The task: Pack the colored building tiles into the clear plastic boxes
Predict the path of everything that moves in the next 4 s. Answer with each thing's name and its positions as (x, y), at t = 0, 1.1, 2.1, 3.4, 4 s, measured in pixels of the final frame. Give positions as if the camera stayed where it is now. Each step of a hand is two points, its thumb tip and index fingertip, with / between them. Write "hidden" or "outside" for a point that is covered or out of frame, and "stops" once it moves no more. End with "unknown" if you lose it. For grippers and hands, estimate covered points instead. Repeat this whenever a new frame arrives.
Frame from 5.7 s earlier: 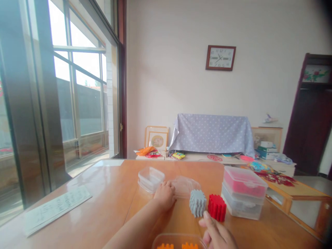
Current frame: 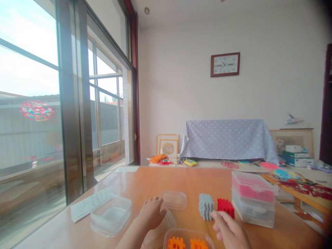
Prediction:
clear plastic lid: (161, 228) hidden (189, 221) outside outside
right hand: (215, 213)/(213, 223) (216, 215)/(214, 225) (215, 222)/(208, 216) (210, 241)/(211, 241) (212, 245)/(213, 245)

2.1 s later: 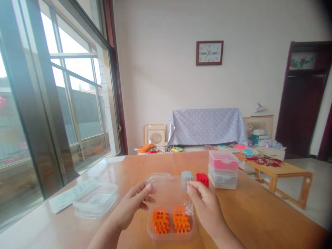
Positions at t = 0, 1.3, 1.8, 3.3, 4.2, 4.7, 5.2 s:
clear plastic box with orange tiles: (172, 223) (172, 223) (172, 223) outside outside outside outside
clear plastic lid: (169, 193) (170, 220) (170, 220) outside outside outside (306, 220)
left hand: (150, 187)/(155, 193) (155, 208)/(152, 210) (156, 209)/(153, 210) (153, 212)/(149, 223) (181, 232)/(176, 238) (241, 228)/(229, 214) (245, 227)/(228, 202)
right hand: (189, 190)/(185, 187) (187, 206)/(188, 207) (188, 208)/(189, 209) (196, 211)/(196, 224) (218, 234)/(218, 239) (265, 216)/(263, 214) (261, 203)/(256, 198)

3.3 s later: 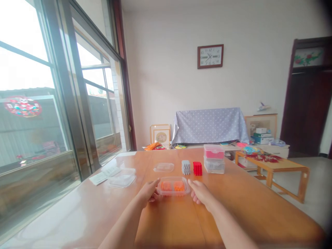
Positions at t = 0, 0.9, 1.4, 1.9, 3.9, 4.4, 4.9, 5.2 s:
clear plastic box with orange tiles: (173, 188) (187, 192) (221, 183) (220, 175) stops
clear plastic lid: (173, 184) (187, 186) (221, 178) (221, 171) stops
clear plastic box: (122, 176) (122, 176) (122, 176) (122, 176) (121, 178) (119, 180) (130, 177) (151, 171)
clear plastic box: (122, 181) (122, 181) (122, 181) (122, 181) (121, 182) (119, 184) (130, 182) (144, 180)
left hand: (161, 178)/(159, 186) (178, 188)/(175, 192) (215, 186)/(211, 182) (220, 188)/(213, 177) (131, 179)/(132, 178) (128, 184)/(129, 181) (130, 180)/(133, 179) (149, 187)/(154, 184)
right hand: (189, 179)/(189, 188) (201, 190)/(202, 194) (235, 183)/(236, 184) (235, 177)/(236, 177) unknown

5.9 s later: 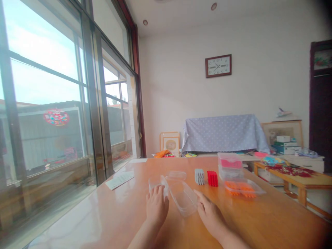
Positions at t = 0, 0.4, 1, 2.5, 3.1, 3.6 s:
clear plastic box: (157, 189) (152, 185) (145, 184) stops
stack of gray tiles: (200, 177) (200, 177) (200, 177) (199, 175) (200, 176) (193, 180)
left hand: (164, 198)/(165, 189) (152, 193)/(155, 192) (169, 193)/(169, 179) (200, 184)/(196, 168) (200, 183)/(195, 167) (193, 190)/(188, 171)
right hand: (201, 203)/(195, 192) (204, 199)/(200, 192) (205, 196)/(203, 193) unknown

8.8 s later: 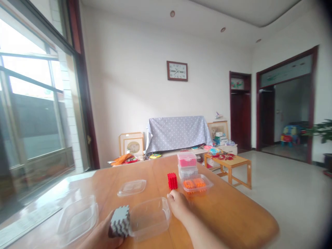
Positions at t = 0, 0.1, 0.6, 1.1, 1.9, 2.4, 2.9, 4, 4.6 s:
clear plastic box: (149, 218) (152, 217) (153, 219) (153, 220) (156, 222) stops
gray building tile: hidden hidden hidden (121, 216) (156, 212) (162, 221) stops
gray building tile: hidden hidden hidden hidden hidden hidden hidden (133, 206) (161, 215)
left hand: (123, 239)/(128, 211) (119, 245)/(124, 211) (114, 232)/(120, 201) (116, 231)/(126, 204) (159, 221)/(159, 206) (155, 218)/(159, 215) (150, 210)/(154, 206) (136, 215)/(138, 201) (159, 216)/(161, 208)

